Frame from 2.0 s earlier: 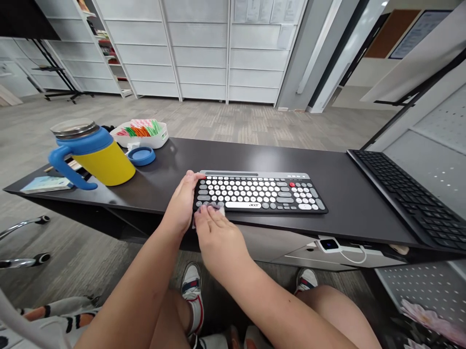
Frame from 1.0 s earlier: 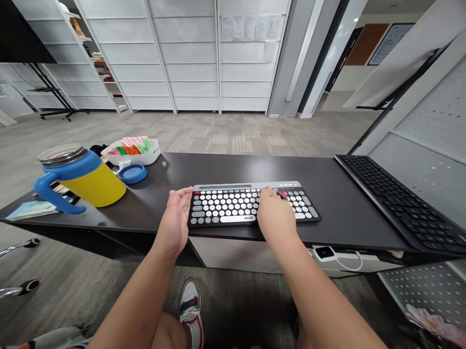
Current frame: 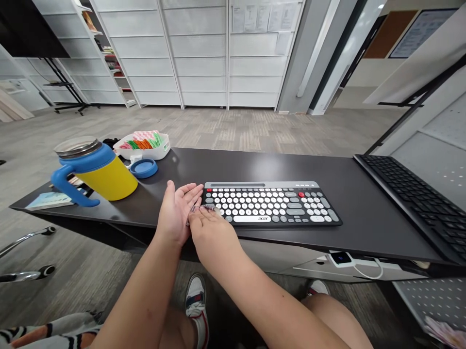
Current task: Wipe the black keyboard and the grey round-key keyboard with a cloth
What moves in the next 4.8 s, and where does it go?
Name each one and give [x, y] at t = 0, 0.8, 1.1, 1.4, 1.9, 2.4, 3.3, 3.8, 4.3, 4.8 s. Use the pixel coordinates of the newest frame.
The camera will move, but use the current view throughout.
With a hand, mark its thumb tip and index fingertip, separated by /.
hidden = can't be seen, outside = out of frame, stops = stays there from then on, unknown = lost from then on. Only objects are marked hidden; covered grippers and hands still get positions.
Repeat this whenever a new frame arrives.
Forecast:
small purple patterned cloth: [202, 209] [324, 206] [341, 197] [319, 202] stops
left hand: [168, 179]/[195, 185] [219, 195]/[214, 190] [214, 188]/[212, 185] [207, 187]/[209, 183] [209, 189]/[209, 186] [210, 189]/[211, 188] [210, 189]/[213, 189] [211, 189]/[213, 189] [214, 189]/[215, 190] [216, 190]/[216, 191]
right hand: [195, 228]/[191, 216] [348, 198]/[326, 190] [353, 198]/[341, 192] [315, 210]/[303, 197] [313, 211]/[305, 198] stops

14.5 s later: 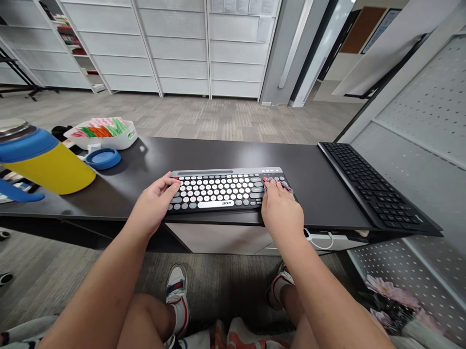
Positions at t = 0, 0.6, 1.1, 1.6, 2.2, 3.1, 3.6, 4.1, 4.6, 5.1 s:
small purple patterned cloth: [277, 186] [278, 186] [278, 187] [277, 187] [278, 186] [253, 193] [245, 200] [273, 191] [290, 186] [287, 187]
left hand: [180, 183]/[182, 185] [180, 184]/[182, 185] [181, 184]/[183, 185] [181, 185]/[183, 185] [179, 183]/[181, 181] [186, 199]/[180, 182] [191, 200]/[179, 178] stops
right hand: [268, 193]/[267, 183] [268, 193]/[267, 184] [268, 193]/[267, 184] [268, 193]/[266, 184] [269, 194]/[266, 184] [250, 204]/[244, 192] [244, 213]/[234, 200] [284, 179]/[273, 174] [280, 191]/[278, 184] [280, 194]/[278, 185]

